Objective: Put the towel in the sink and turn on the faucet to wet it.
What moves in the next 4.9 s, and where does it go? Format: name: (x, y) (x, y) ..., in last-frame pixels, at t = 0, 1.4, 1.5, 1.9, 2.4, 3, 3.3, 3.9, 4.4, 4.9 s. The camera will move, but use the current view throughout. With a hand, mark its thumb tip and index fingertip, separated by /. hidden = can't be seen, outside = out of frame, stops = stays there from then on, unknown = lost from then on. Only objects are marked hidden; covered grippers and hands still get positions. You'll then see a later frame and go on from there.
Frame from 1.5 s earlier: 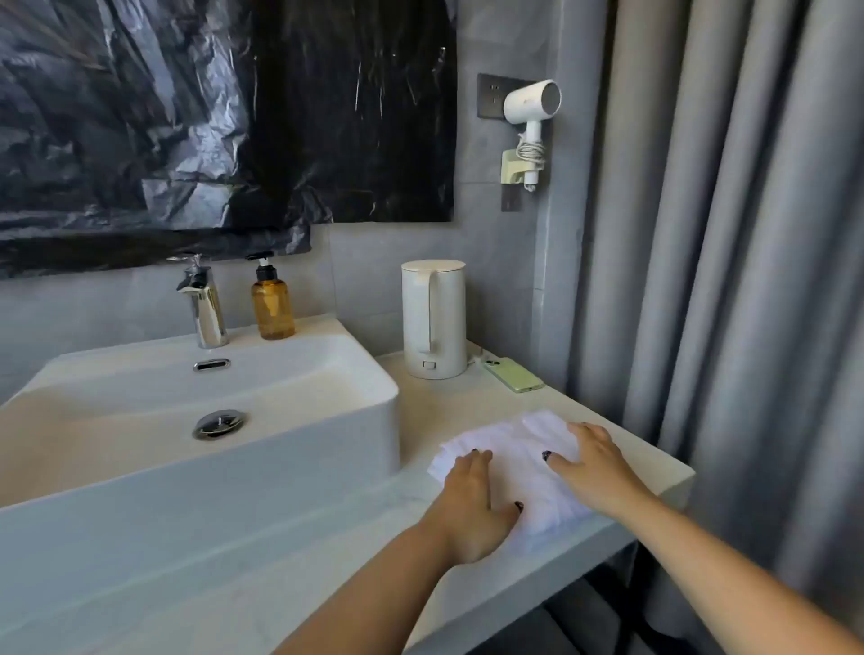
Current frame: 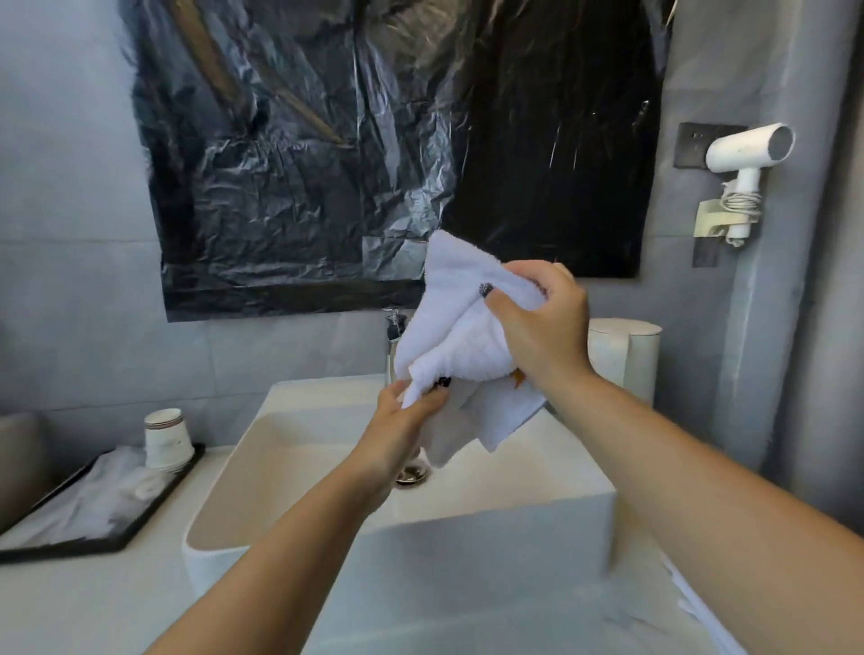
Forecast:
white hotel towel: (466, 344) (393, 446) (396, 438) (374, 415) (360, 452) (316, 396) (336, 400) (387, 422) (412, 427) (401, 437)
left hand: (451, 393)/(454, 393) (404, 420)/(373, 400) (410, 430)/(375, 402) (315, 357)/(321, 368) (391, 438)/(375, 427) (296, 363)/(290, 344) (320, 364)/(318, 362) (374, 386)/(377, 360) (348, 390)/(337, 408) (373, 369)/(357, 375)
right hand: (496, 293)/(498, 272) (409, 385)/(429, 398) (415, 372)/(423, 397) (453, 352)/(446, 371) (409, 376)/(397, 381) (392, 458)/(409, 464) (401, 472)/(409, 475) (401, 379)/(399, 396) (487, 357)/(479, 357) (440, 403)/(448, 405)

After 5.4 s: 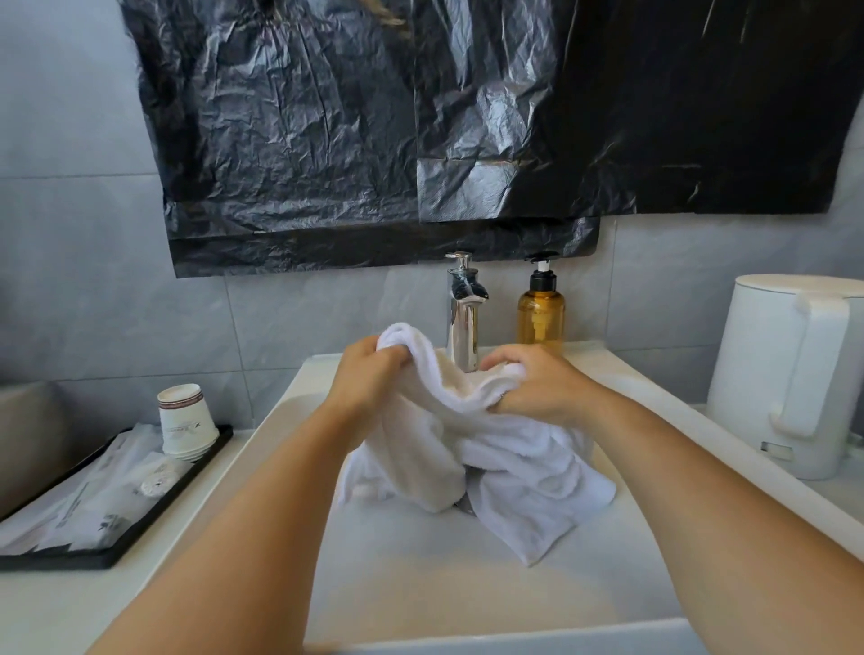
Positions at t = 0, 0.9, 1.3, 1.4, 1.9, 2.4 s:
white hotel towel: (466, 443) (464, 433) (479, 451) (488, 444) (527, 438) (547, 394)
left hand: (408, 356)/(420, 359) (404, 345)/(415, 349) (457, 457)/(418, 436) (462, 432)/(436, 424) (536, 360)/(538, 363) (532, 305)/(537, 319)
right hand: (478, 406)/(474, 375) (457, 386)/(449, 375) (477, 379)/(480, 385) (488, 372)/(477, 380) (567, 340)/(567, 335) (563, 276)/(537, 249)

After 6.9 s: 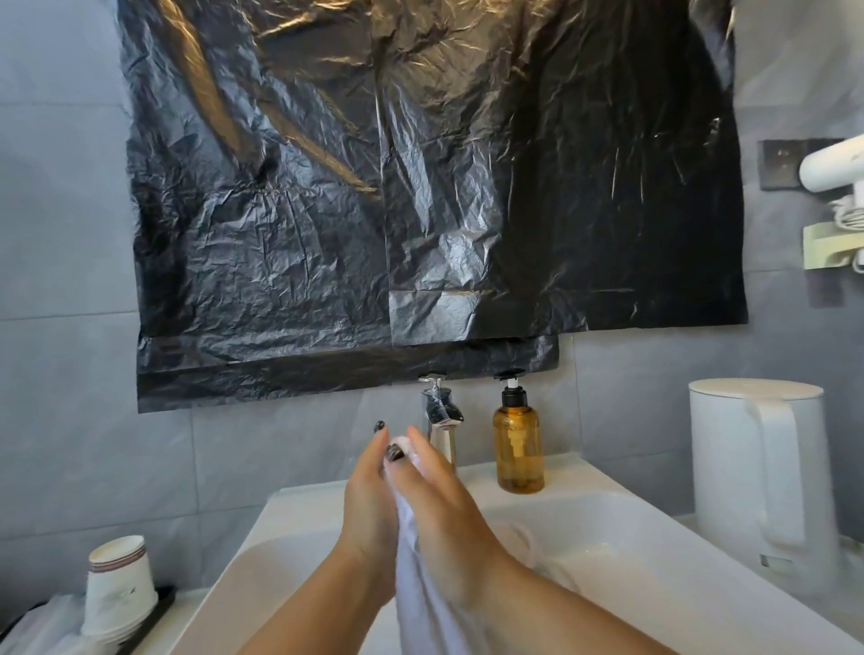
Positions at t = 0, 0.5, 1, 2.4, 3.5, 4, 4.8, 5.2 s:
white hotel towel: (425, 581) (463, 591) (459, 577) (435, 541) (479, 563) (454, 560) (471, 579) (457, 606)
right hand: (384, 445)/(375, 435) (450, 431)/(489, 472) (447, 486)/(449, 478) (436, 443)/(461, 481) (480, 424)/(482, 423) (440, 472)/(449, 473) (468, 442)/(490, 424) (436, 482)/(471, 510)

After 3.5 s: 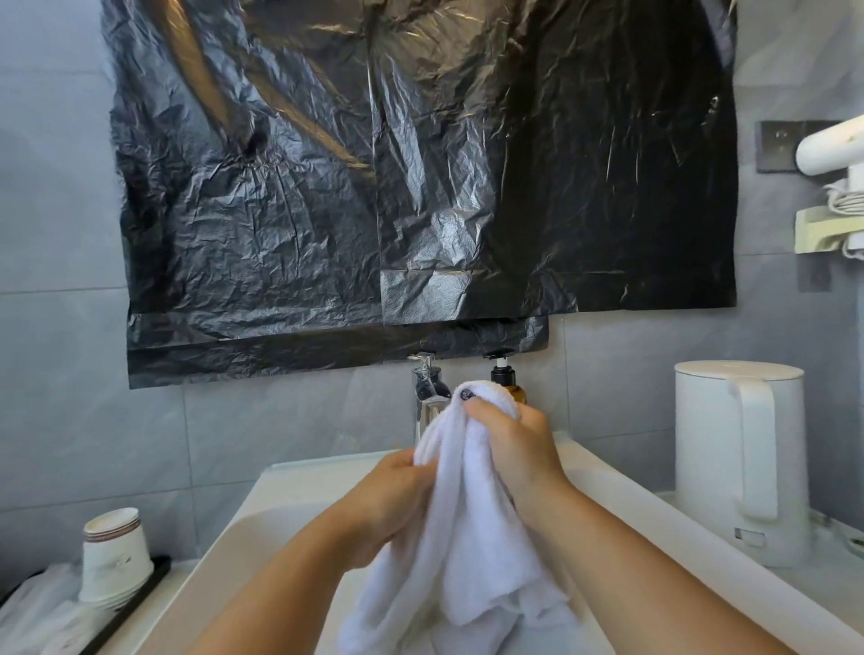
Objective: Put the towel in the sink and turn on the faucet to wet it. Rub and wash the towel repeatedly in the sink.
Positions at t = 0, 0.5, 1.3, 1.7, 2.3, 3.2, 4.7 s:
white hotel towel: (462, 533) (438, 530) (453, 548) (440, 573) (442, 580) (436, 574) (475, 571)
left hand: (454, 472)/(468, 482) (386, 421)/(394, 436) (438, 452)/(440, 442) (402, 460)/(416, 461) (388, 449)/(404, 455) (363, 422)/(383, 442) (460, 453)/(473, 464)
right hand: (465, 401)/(468, 401) (426, 447)/(435, 449) (453, 418)/(476, 401) (423, 457)/(455, 484) (410, 348)/(411, 352) (403, 509)/(426, 514) (467, 431)/(471, 454)

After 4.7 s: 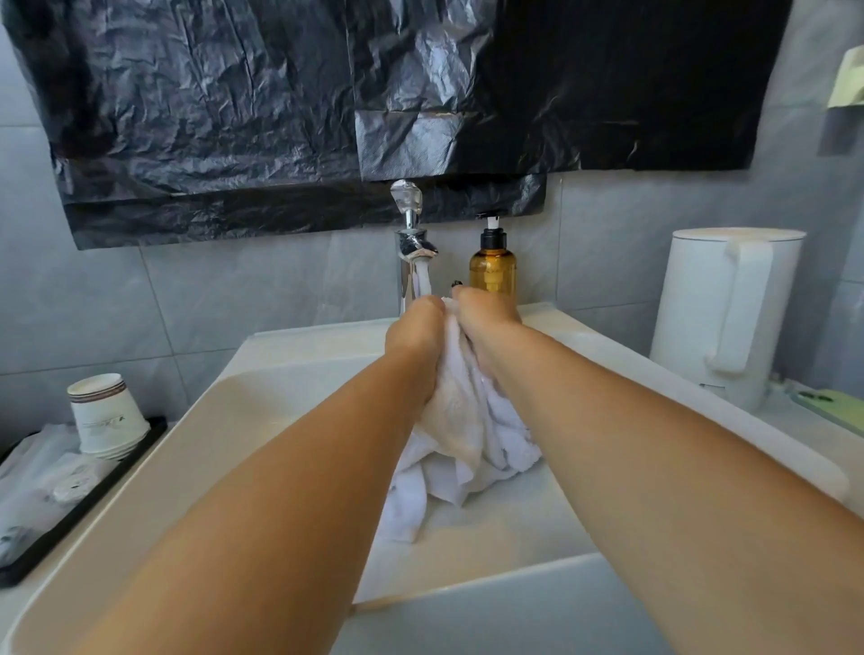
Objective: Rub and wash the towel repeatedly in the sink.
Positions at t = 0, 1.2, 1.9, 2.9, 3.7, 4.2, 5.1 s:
white hotel towel: (459, 419) (432, 415) (436, 441) (437, 397) (416, 320) (466, 467) (454, 387)
left hand: (447, 312)/(460, 324) (388, 271)/(387, 297) (438, 409)/(421, 399) (358, 301)/(347, 317) (255, 179)/(233, 149) (300, 516)/(302, 518) (279, 271)/(282, 259)
right hand: (454, 294)/(458, 316) (409, 338)/(413, 345) (441, 360)/(454, 365) (497, 283)/(521, 289) (552, 141)/(576, 154) (572, 356)/(580, 352) (598, 230)/(613, 240)

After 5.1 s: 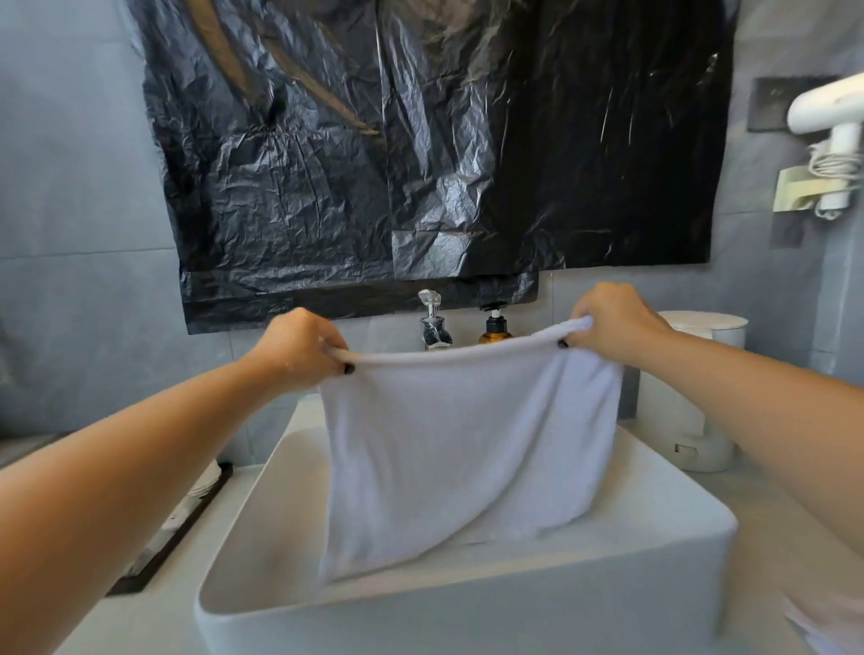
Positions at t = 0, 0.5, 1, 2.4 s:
white hotel towel: (462, 448) (455, 366) (460, 498) (448, 446)
left hand: (345, 367)/(346, 357) (302, 238)/(295, 242) (355, 447)/(340, 456) (476, 464)/(476, 459)
right hand: (564, 335)/(575, 342) (561, 215)/(576, 214) (549, 417)/(569, 415) (410, 401)/(423, 392)

